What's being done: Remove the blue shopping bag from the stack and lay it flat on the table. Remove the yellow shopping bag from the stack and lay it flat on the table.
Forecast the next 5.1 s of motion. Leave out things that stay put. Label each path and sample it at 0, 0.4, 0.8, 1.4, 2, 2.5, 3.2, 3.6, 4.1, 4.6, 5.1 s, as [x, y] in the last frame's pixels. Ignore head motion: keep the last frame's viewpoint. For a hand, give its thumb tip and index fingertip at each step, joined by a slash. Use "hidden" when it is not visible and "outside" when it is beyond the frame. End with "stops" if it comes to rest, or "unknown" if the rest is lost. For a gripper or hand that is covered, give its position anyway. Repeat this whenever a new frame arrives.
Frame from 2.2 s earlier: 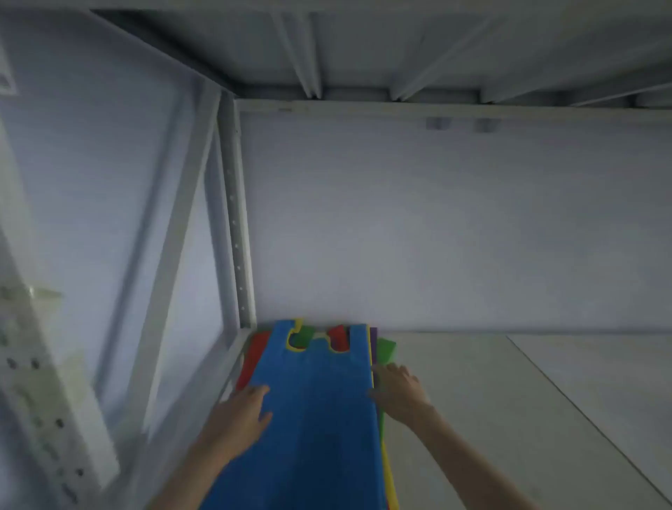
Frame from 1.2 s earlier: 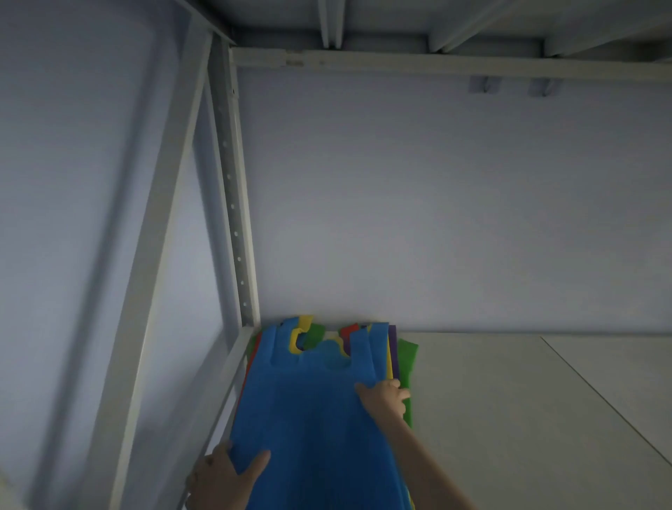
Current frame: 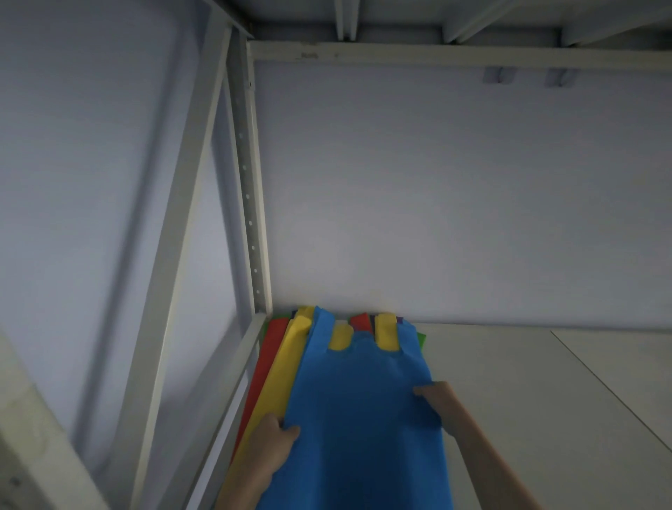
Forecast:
blue shopping bag: [362, 431] [392, 431] [512, 404] [549, 422] [553, 430] [574, 450] stops
yellow shopping bag: [279, 379] [279, 379] [279, 379] [279, 379] [279, 379] [279, 379] [325, 422] [325, 424] [351, 429] [360, 432] [414, 419]
left hand: [297, 428]/[296, 438] [324, 415]/[324, 425] [444, 374]/[441, 377] [489, 438]/[497, 447] [491, 435]/[493, 446] [338, 390]/[320, 379] [284, 415]/[257, 407] [285, 411]/[258, 405] [286, 408]/[267, 407] [304, 410]/[293, 421] [370, 386]/[359, 381]
right hand: [412, 394]/[417, 397] [440, 376]/[449, 386] [551, 334]/[559, 343] [582, 396]/[586, 403] [595, 398]/[591, 402] [489, 364]/[483, 366] [392, 377]/[394, 358] [376, 369]/[368, 358] [418, 375]/[426, 370] [416, 373]/[425, 367] [480, 350]/[473, 338]

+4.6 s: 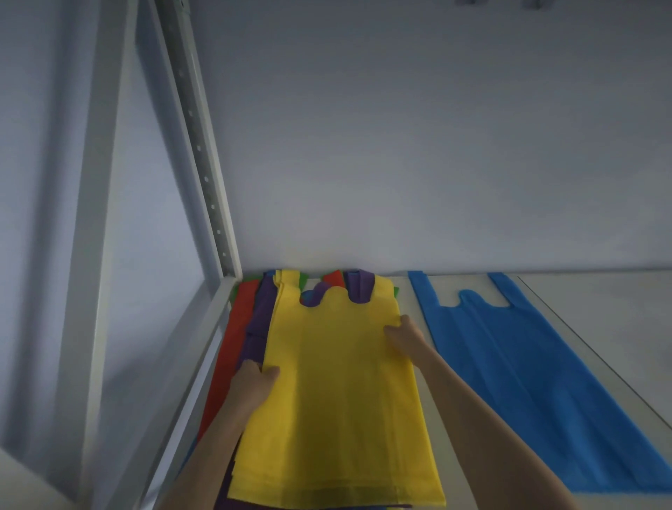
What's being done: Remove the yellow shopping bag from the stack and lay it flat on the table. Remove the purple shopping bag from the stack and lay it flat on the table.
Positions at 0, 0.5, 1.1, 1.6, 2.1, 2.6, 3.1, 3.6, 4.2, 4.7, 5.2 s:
yellow shopping bag: [334, 384] [380, 367] [615, 290] [633, 378] [621, 379] [597, 312] stops
purple shopping bag: [257, 326] [257, 326] [257, 326] [257, 326] [257, 326] [257, 326] [257, 326] [320, 386] [309, 392] [288, 394] [287, 398]
left hand: [275, 368]/[262, 379] [339, 340]/[329, 336] [626, 254]/[604, 243] [643, 363]/[630, 359] [641, 367]/[621, 363] [594, 349]/[583, 346] [435, 344]/[419, 332] [269, 362]/[236, 360] [256, 358]/[242, 360] [230, 374]/[225, 371] [231, 367]/[210, 359]
right hand: [387, 324]/[397, 318] [449, 298]/[444, 287] outside outside outside outside [540, 313]/[520, 303] [369, 331]/[372, 335] [362, 328]/[381, 321] [358, 323]/[373, 313] [327, 332]/[328, 315]

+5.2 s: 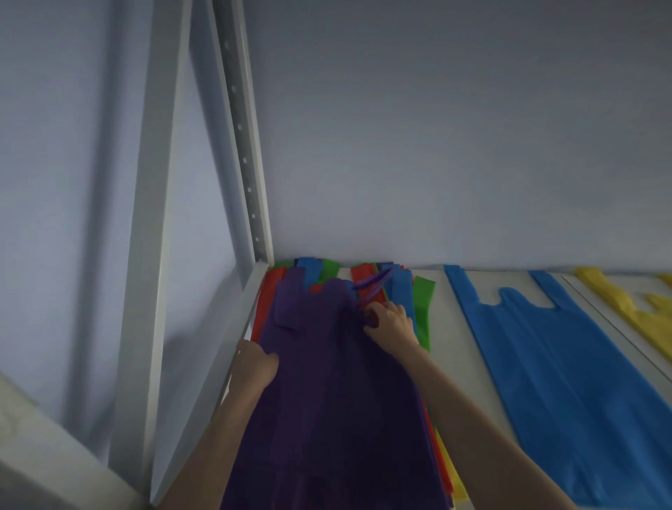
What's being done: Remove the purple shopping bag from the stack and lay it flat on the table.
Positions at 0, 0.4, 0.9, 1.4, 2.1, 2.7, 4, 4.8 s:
purple shopping bag: [331, 391] [334, 396] [343, 405] [369, 411] outside outside outside outside
left hand: [271, 355]/[248, 346] [270, 359]/[270, 367] [272, 372]/[278, 367] [290, 368]/[303, 368] [588, 272]/[613, 271] outside outside outside
right hand: [367, 324]/[366, 307] [377, 319]/[390, 318] [391, 337]/[396, 335] [409, 327]/[403, 330] outside outside outside outside

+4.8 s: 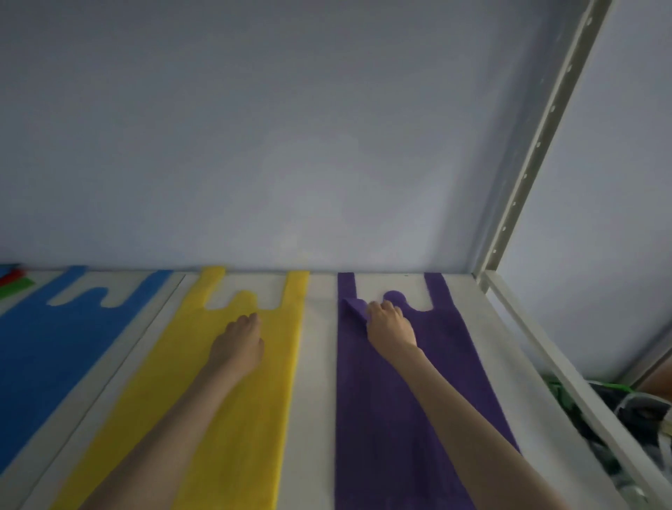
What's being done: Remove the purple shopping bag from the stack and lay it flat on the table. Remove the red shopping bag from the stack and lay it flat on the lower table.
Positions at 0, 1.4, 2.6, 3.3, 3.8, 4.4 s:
left hand: [258, 331]/[255, 320] outside outside outside outside outside
right hand: [377, 318]/[372, 306] outside outside outside outside outside

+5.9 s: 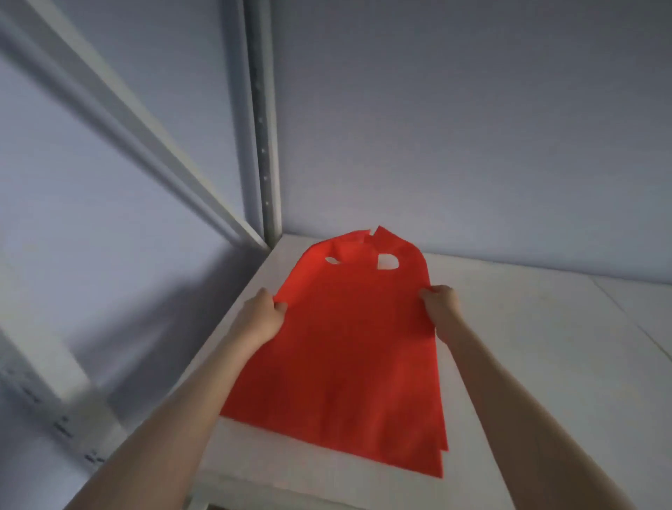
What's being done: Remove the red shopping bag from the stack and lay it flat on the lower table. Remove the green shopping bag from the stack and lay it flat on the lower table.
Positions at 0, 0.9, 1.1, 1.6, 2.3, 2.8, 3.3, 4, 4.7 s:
green shopping bag: [275, 14] [275, 14] [275, 14] [275, 14] [275, 14] [275, 14] [344, 87] [411, 88] outside
left hand: [282, 301]/[269, 303] [282, 314]/[273, 320] [276, 316]/[256, 315] [347, 52]/[351, 81] unknown
right hand: [419, 297]/[412, 303] [415, 309]/[420, 313] [414, 309]/[416, 307] [464, 134]/[416, 166] unknown

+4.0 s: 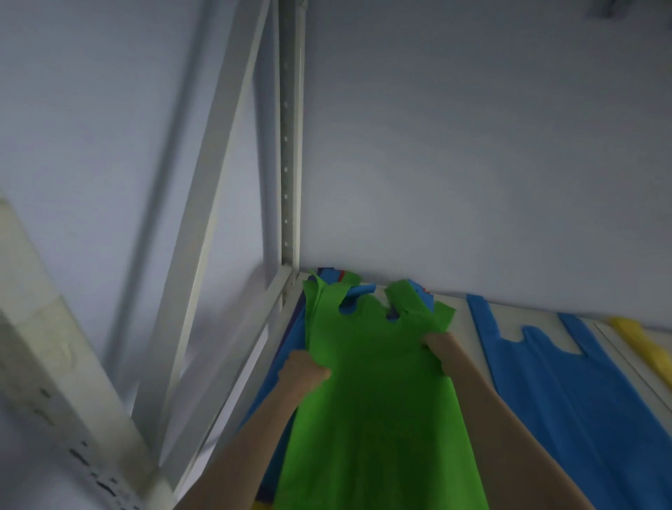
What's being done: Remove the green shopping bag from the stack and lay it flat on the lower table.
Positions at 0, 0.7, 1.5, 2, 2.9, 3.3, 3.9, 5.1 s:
green shopping bag: [376, 410] [384, 421] outside outside outside outside outside outside
left hand: [327, 376]/[323, 377] [332, 356]/[341, 352] outside outside outside outside outside outside
right hand: [423, 345]/[422, 348] [466, 342]/[473, 340] outside outside outside outside outside outside

